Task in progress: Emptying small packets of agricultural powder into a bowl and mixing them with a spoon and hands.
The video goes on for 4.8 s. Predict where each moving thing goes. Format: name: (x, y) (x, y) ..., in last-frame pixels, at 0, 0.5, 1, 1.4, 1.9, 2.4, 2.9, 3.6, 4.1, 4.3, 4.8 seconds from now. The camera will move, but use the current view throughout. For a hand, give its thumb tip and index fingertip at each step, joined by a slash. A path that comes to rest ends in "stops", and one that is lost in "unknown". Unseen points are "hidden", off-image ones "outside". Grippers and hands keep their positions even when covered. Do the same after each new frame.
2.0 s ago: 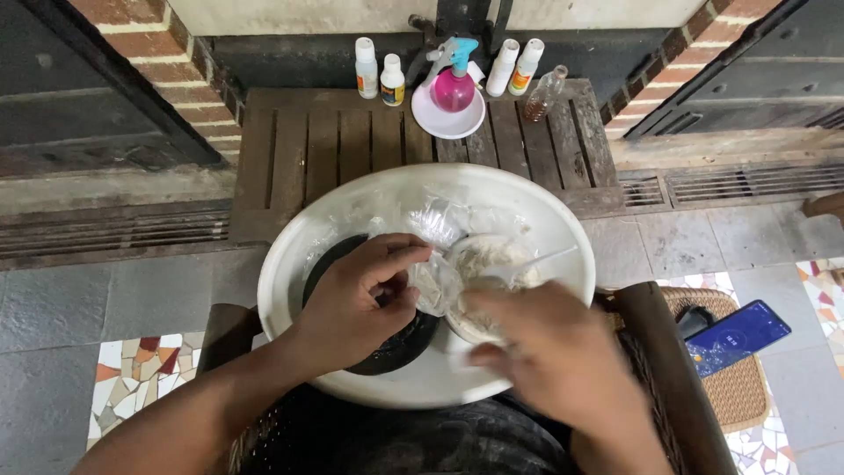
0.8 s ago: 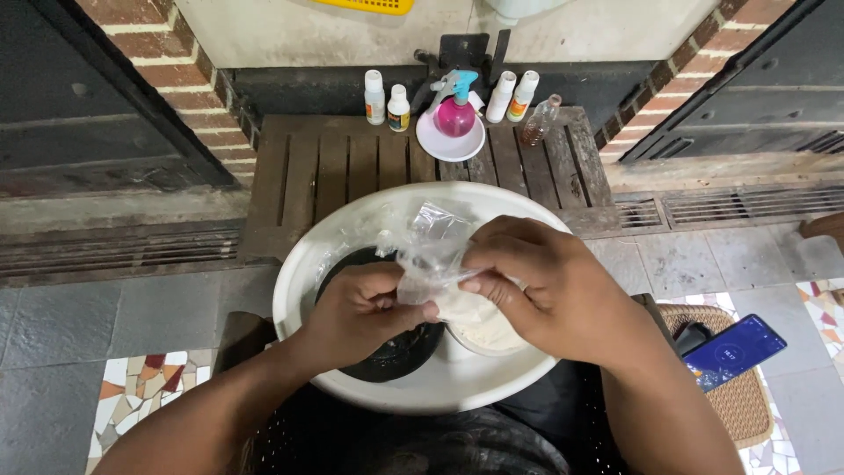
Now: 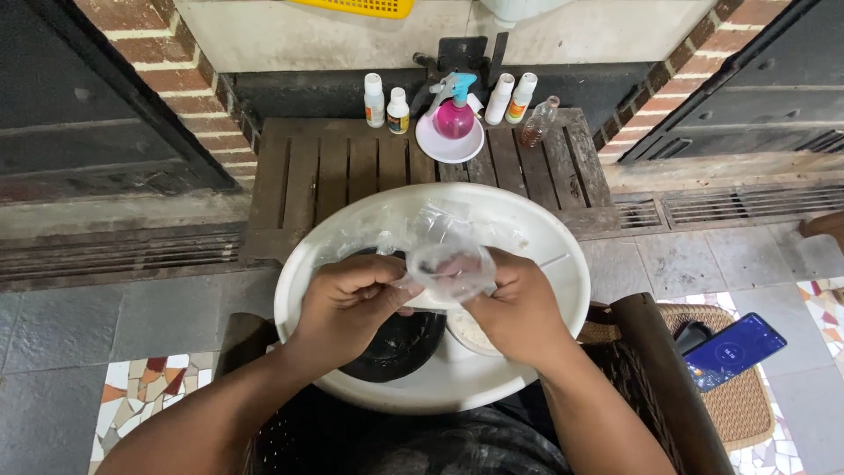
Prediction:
small clear plastic powder packet: (444, 277) (434, 272) (438, 275) (415, 279) (409, 295) (414, 294) (418, 289) (428, 285) (431, 283) (416, 291) (407, 296)
left hand: (410, 287)/(418, 284) (422, 275)/(424, 275) (406, 277)/(412, 271) (393, 266)/(394, 264) (402, 278)/(392, 293) (391, 285)/(390, 282) (400, 287)/(394, 291) (410, 272)/(400, 279) (421, 284)/(397, 270) (396, 283)/(382, 272) (391, 287)/(387, 300)
right hand: (447, 284)/(441, 283) (445, 276)/(442, 278) (457, 273)/(456, 271) (432, 300)/(428, 293) (407, 318)/(416, 305) (443, 287)/(440, 271) (444, 288)/(445, 287) (450, 277)/(448, 277) (460, 277)/(457, 263) (433, 301)/(438, 292) (426, 300)/(410, 296)

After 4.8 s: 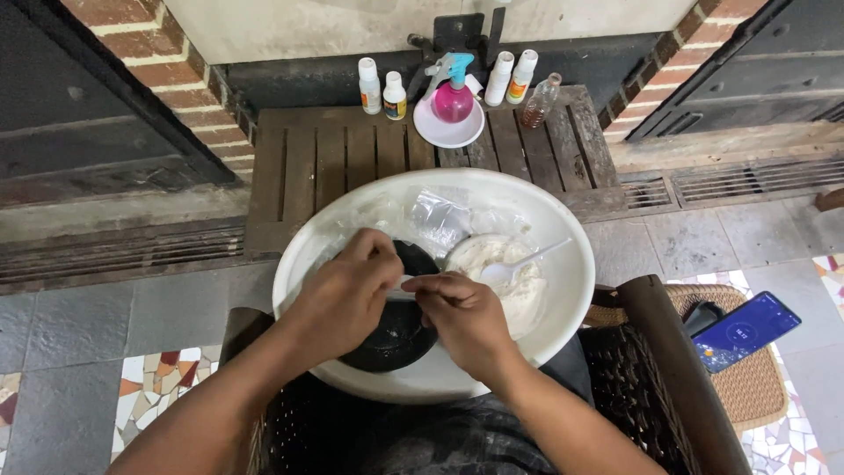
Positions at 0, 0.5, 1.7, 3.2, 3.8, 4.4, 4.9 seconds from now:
small clear plastic powder packet: (402, 288) (403, 292) (412, 293) (413, 298) stops
left hand: (384, 279)/(380, 293) (376, 288)/(373, 302) (379, 278)/(386, 295) (399, 281)/(396, 293) (396, 286)/(395, 282) (402, 281)/(400, 272) (402, 283)/(403, 274)
right hand: (422, 291)/(406, 288) (403, 314)/(423, 312) (425, 312)/(430, 314) (436, 315)/(422, 317) (535, 257)/(580, 210) (533, 253)/(530, 253) (533, 250)/(531, 252)

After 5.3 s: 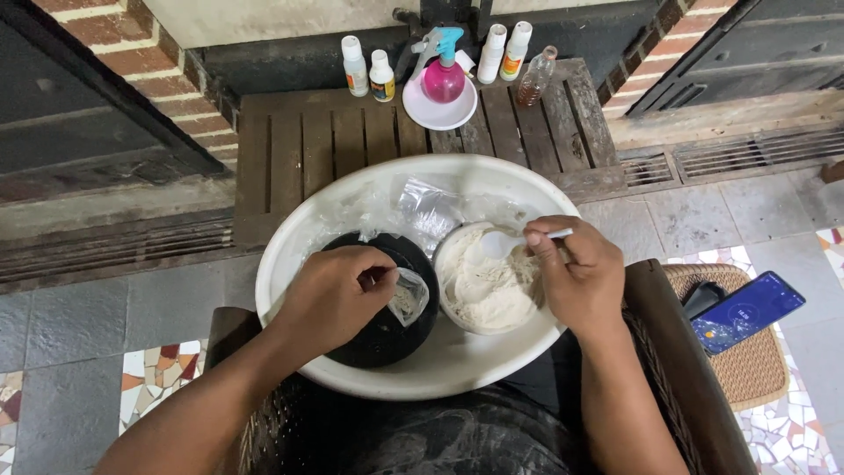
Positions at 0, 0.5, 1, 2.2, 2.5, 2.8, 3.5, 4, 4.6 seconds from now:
white plastic spoon: (522, 240) (519, 241) (538, 239) (471, 292) (527, 254) (531, 247) (534, 245) (527, 245) (545, 247)
left hand: (391, 276)/(392, 271) (391, 278)/(393, 274) (389, 281)/(392, 272) (400, 283)/(410, 270) (403, 290)/(408, 266) (403, 290)/(409, 275) (402, 290)/(410, 266) stops
right hand: (533, 235)/(532, 242) (533, 231)/(530, 234) (558, 224)/(553, 220) (483, 301)/(475, 296) (545, 246)/(538, 246) (548, 235)/(543, 239) (551, 235)/(546, 241) (539, 233)/(536, 238) (572, 232)/(566, 226)

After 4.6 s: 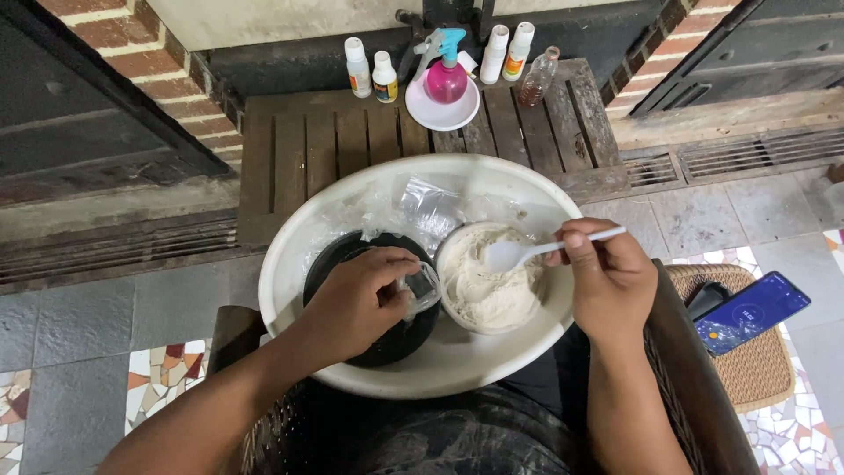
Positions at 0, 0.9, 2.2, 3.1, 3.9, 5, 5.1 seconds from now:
white plastic spoon: (547, 247) (438, 306) (520, 247) (518, 244) (521, 242) (531, 247) (522, 244)
right hand: (574, 232)/(568, 226) (448, 301)/(429, 294) (535, 237)/(530, 241) (533, 232)/(530, 234) (537, 230)/(533, 229) (548, 237)/(543, 235) (534, 238)/(531, 235)

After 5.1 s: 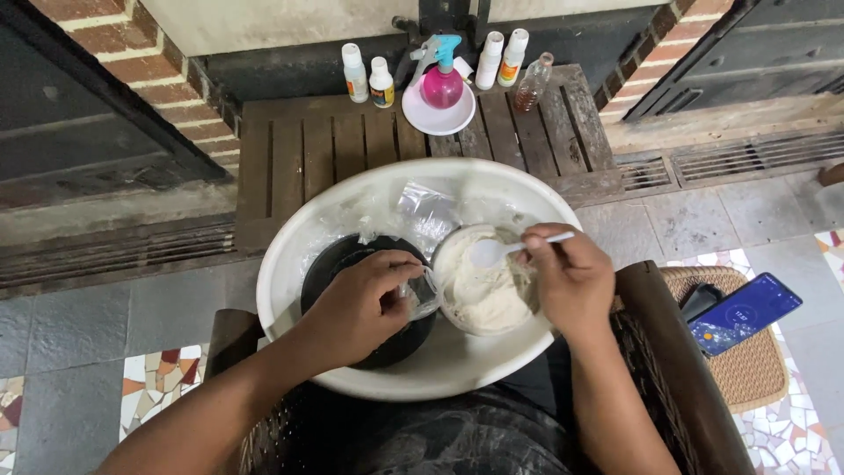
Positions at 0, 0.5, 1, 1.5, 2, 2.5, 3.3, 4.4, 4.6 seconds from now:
white plastic spoon: (518, 245) (514, 246) (523, 242) (524, 240) (525, 260) (485, 288) (510, 250) (523, 241) (527, 241)
right hand: (530, 239)/(527, 237) (530, 236)/(526, 235) (535, 232)/(530, 234) (538, 228)/(534, 226) (552, 243)/(543, 240) (494, 292)/(484, 299) (525, 239)/(520, 241) (535, 230)/(531, 230) (543, 231)/(538, 228)

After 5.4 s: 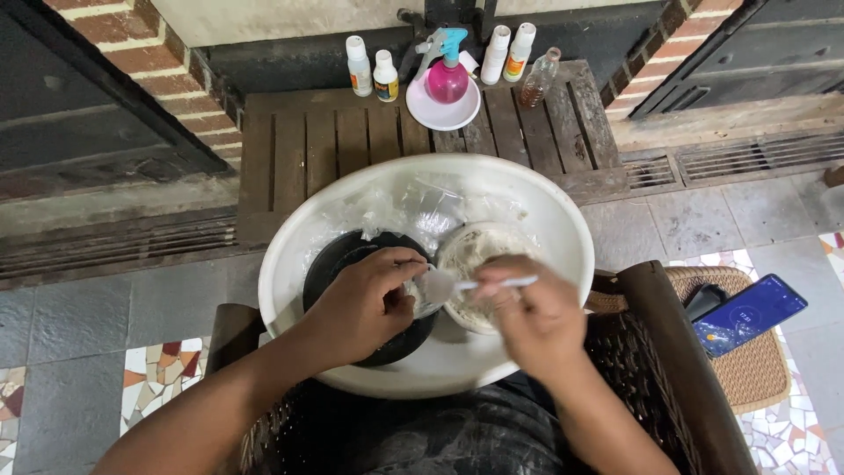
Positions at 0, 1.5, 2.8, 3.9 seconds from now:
white plastic spoon: (472, 284) (530, 242) (526, 242) (456, 297)
right hand: (475, 284)/(472, 277) (547, 228)/(542, 228) (542, 229)/(536, 226) (470, 312)/(459, 301)

